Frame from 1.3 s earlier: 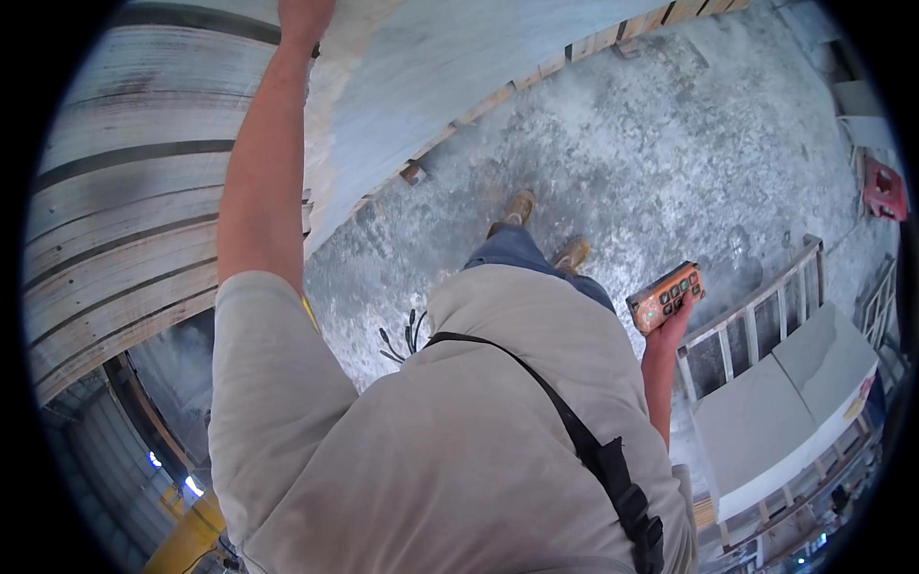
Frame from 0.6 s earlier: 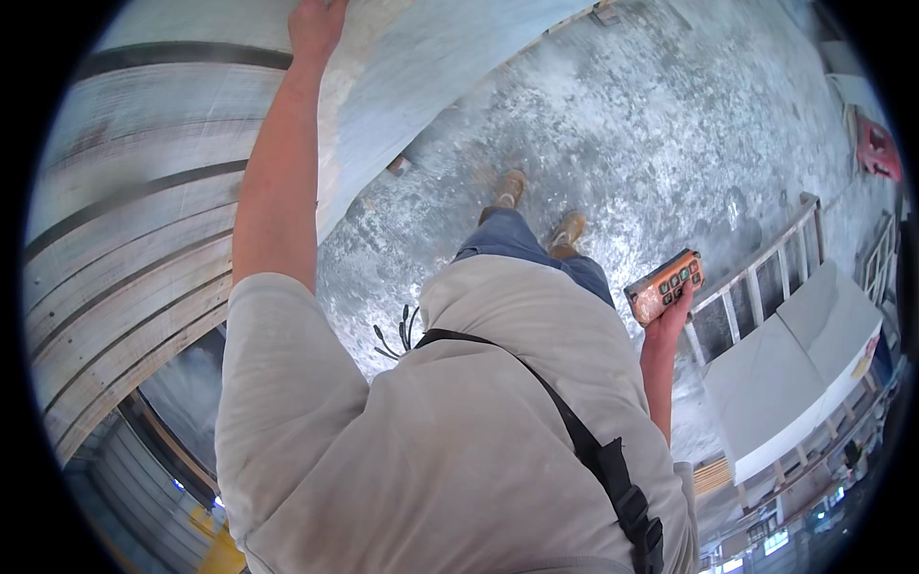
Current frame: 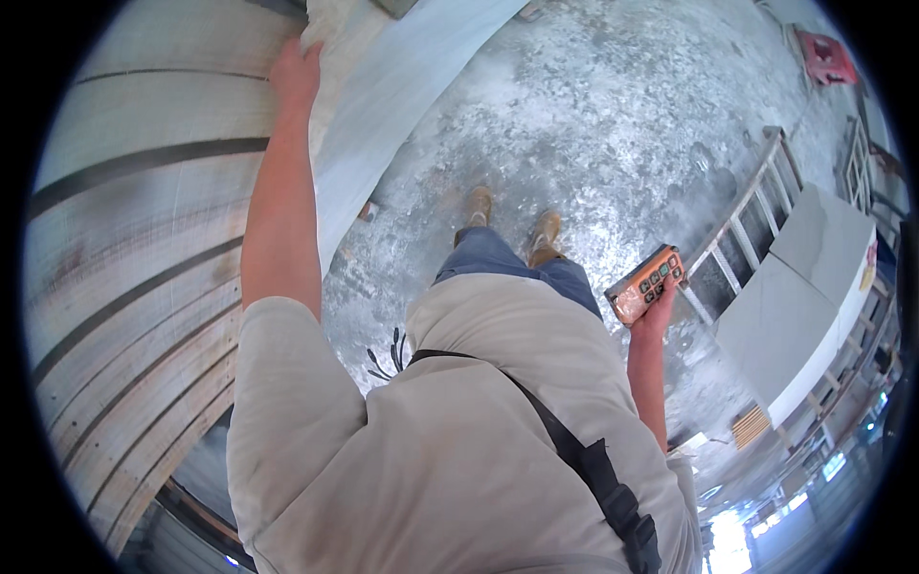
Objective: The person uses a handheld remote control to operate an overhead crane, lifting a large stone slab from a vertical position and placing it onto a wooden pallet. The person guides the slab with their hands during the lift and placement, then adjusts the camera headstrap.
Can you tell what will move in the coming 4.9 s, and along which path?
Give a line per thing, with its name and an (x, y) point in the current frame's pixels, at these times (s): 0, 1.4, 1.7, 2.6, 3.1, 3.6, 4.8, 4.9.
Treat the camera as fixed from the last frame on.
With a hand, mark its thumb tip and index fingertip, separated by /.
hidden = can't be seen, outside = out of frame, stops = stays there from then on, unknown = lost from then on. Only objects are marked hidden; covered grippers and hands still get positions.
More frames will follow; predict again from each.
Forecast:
orange crane remote control: (646, 284) (646, 286) (638, 290) (634, 286) (637, 285) (640, 284) (693, 238) (696, 236)
irregular pale grey stone slab: (381, 108) (420, 45) (419, 46) (415, 49) (427, 34) (423, 34) (423, 9) (423, 9)
right hand: (671, 278)/(660, 268) (669, 285)/(661, 273) (672, 290)/(662, 275) (673, 280)/(656, 267) (675, 282)/(658, 268) (677, 282)/(661, 266) (722, 229)/(706, 212) (724, 227)/(708, 211)

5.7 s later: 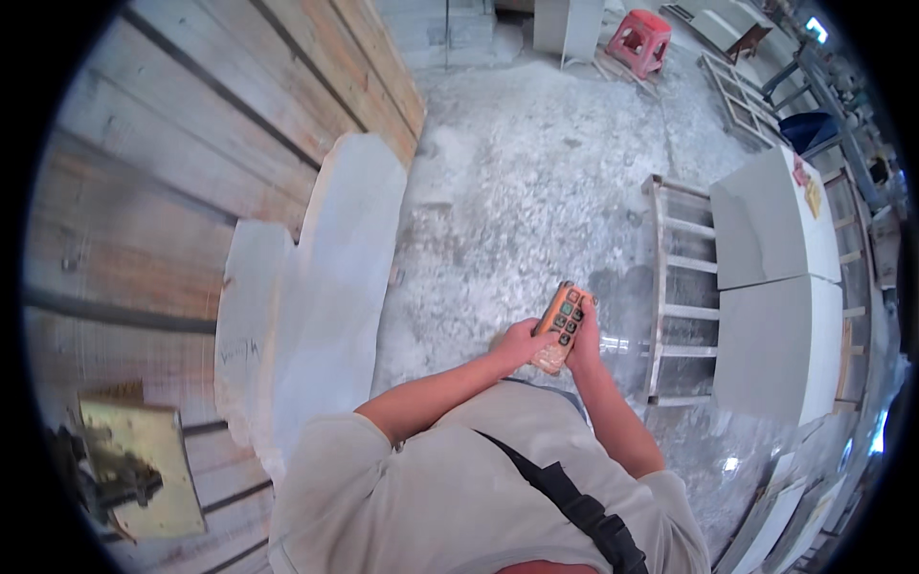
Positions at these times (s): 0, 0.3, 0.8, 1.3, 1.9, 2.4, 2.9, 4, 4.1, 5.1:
orange crane remote control: (560, 327) (567, 264) (552, 123) (520, 55) (463, 11) outside outside (488, 2) (491, 4) (566, 65)
left hand: (553, 336)/(551, 332) (566, 267)/(562, 270) (550, 124)/(548, 131) (518, 55)/(518, 62) (461, 11)/(461, 17) outside outside outside/(495, 5) outside/(497, 7) (572, 60)/(567, 67)
right hand: (586, 301)/(568, 297) (592, 242)/(574, 239) (561, 104)/(547, 108) (523, 41)/(512, 46) outside outside outside (466, 1)/(470, 8) (469, 2)/(474, 10) (554, 70)/(560, 81)

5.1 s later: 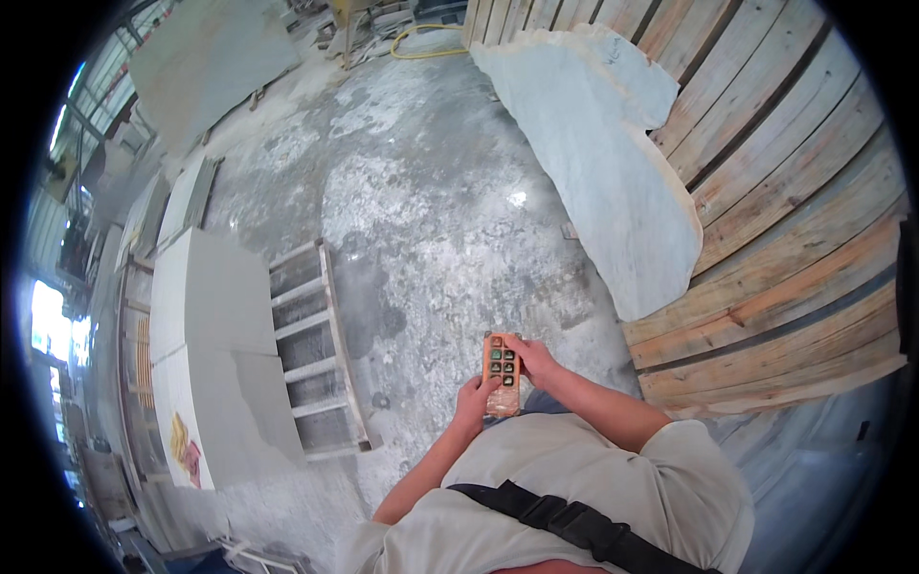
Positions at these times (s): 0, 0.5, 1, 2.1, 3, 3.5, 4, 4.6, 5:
orange crane remote control: (501, 375) (420, 301) (393, 236) (309, 151) (290, 108) (268, 100) (255, 95) (249, 87) (242, 79)
left hand: (496, 381)/(500, 381) (418, 304)/(422, 307) (389, 236)/(394, 240) (306, 151)/(311, 157) (286, 107)/(290, 111) (264, 98)/(268, 101) (253, 95)/(256, 98) (245, 86)/(248, 88) (239, 79)/(242, 81)
right hand: (509, 338)/(498, 347) (423, 268)/(420, 284) (388, 208)/(386, 222) (306, 137)/(307, 146) (289, 100)/(289, 107) (270, 92)/(270, 98) (256, 89)/(256, 95) (250, 82)/(250, 87) (244, 73)/(245, 78)

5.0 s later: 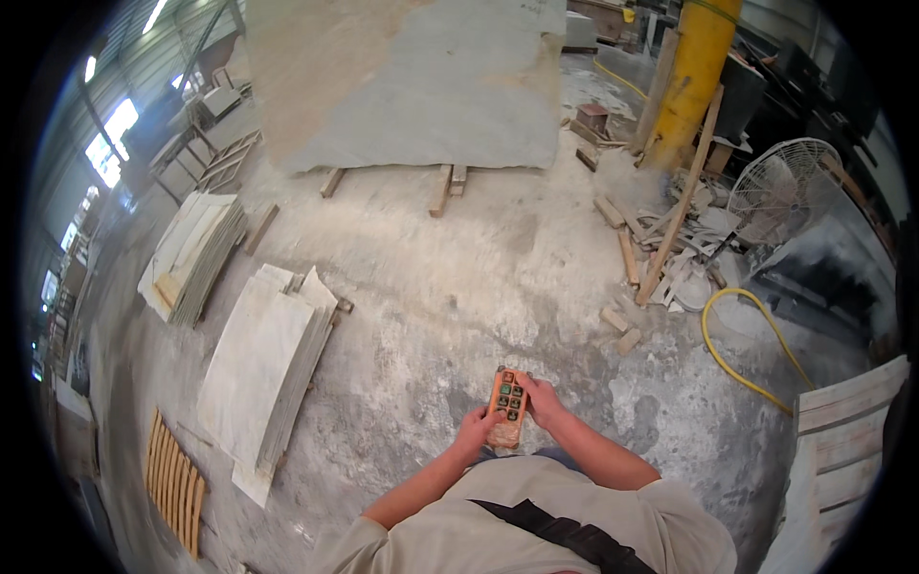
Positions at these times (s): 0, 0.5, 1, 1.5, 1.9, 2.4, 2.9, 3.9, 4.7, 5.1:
orange crane remote control: (507, 408) (493, 322) (494, 226) (508, 175) (506, 146) (502, 139) (519, 116) (535, 114) (610, 101) (637, 66)
left hand: (502, 414)/(505, 415) (486, 322)/(489, 326) (492, 221)/(493, 227) (503, 167)/(506, 174) (500, 140)/(503, 147) (498, 130)/(501, 138) (517, 108)/(518, 116) (525, 105)/(526, 116) (523, 137)/(520, 146) (521, 141)/(517, 147)
right hand: (520, 378)/(510, 381) (506, 296)/(496, 302) (499, 220)/(492, 226) (512, 172)/(507, 176) (508, 141)/(504, 143) (505, 135)/(502, 139) (522, 113)/(518, 117) (540, 109)/(536, 112) (614, 99)/(608, 100) (639, 64)/(639, 68)

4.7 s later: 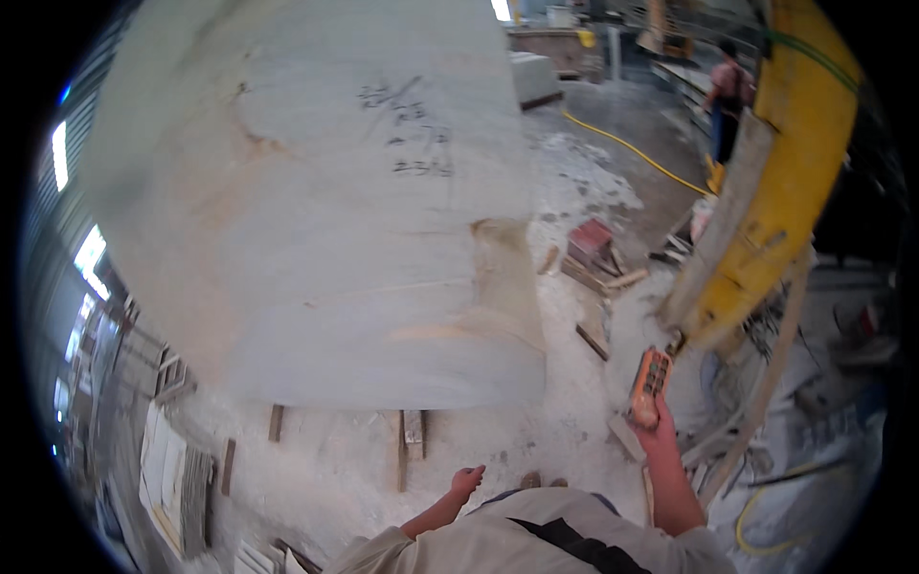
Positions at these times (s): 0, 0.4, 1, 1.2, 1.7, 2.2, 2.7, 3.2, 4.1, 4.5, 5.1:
orange crane remote control: (650, 386) (724, 301) (774, 109) (762, 111) (758, 104) (774, 115) hidden hidden hidden hidden hidden
left hand: (483, 466)/(482, 475) (481, 470)/(477, 476) (542, 469)/(538, 474) (547, 492)/(542, 498) (559, 481)/(554, 486) (578, 493)/(573, 502) (559, 539)/(556, 546) outside outside outside unknown
right hand: (661, 396)/(648, 391) (737, 315)/(730, 306) (779, 112)/(782, 104) (768, 109)/(770, 102) (763, 105)/(770, 103) (673, 335)/(676, 326) (664, 430)/(668, 430) (546, 548)/(543, 534) outside outside unknown

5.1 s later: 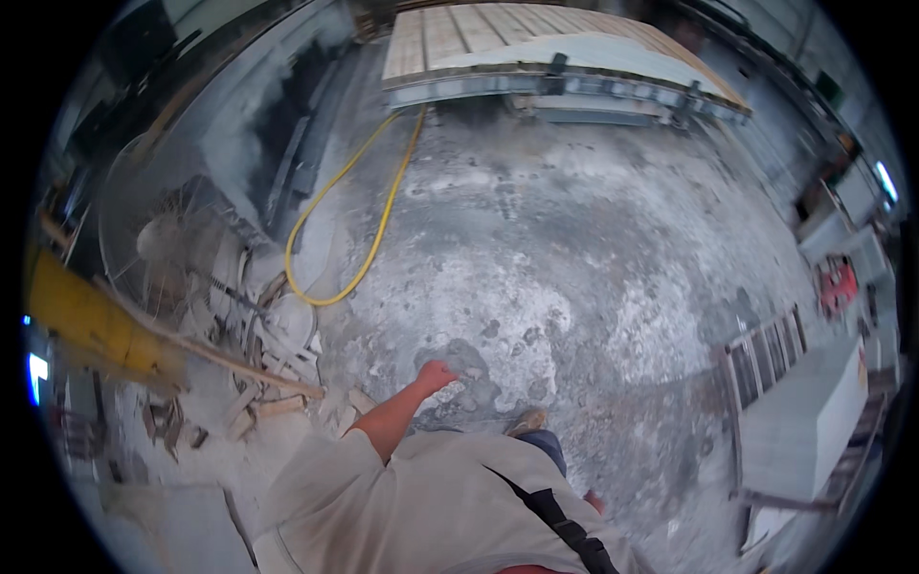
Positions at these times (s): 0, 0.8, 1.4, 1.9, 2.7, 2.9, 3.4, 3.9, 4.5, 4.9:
left hand: (456, 378)/(447, 380) (522, 272)/(518, 283) (565, 228)/(563, 236) (593, 201)/(590, 212) (588, 163)/(588, 169) (591, 176)/(591, 183) (598, 196)/(596, 205) (630, 141)/(629, 145) (674, 114)/(667, 118) (683, 84)/(677, 87)
right hand: (582, 494)/(584, 497) (663, 351)/(668, 359) (668, 222)/(672, 234) (651, 152)/(656, 162) (645, 139)/(649, 149) (672, 184)/(674, 192) (673, 172)/(676, 182) (716, 220)/(715, 228) (725, 183)/(723, 189) (744, 192)/(741, 195)

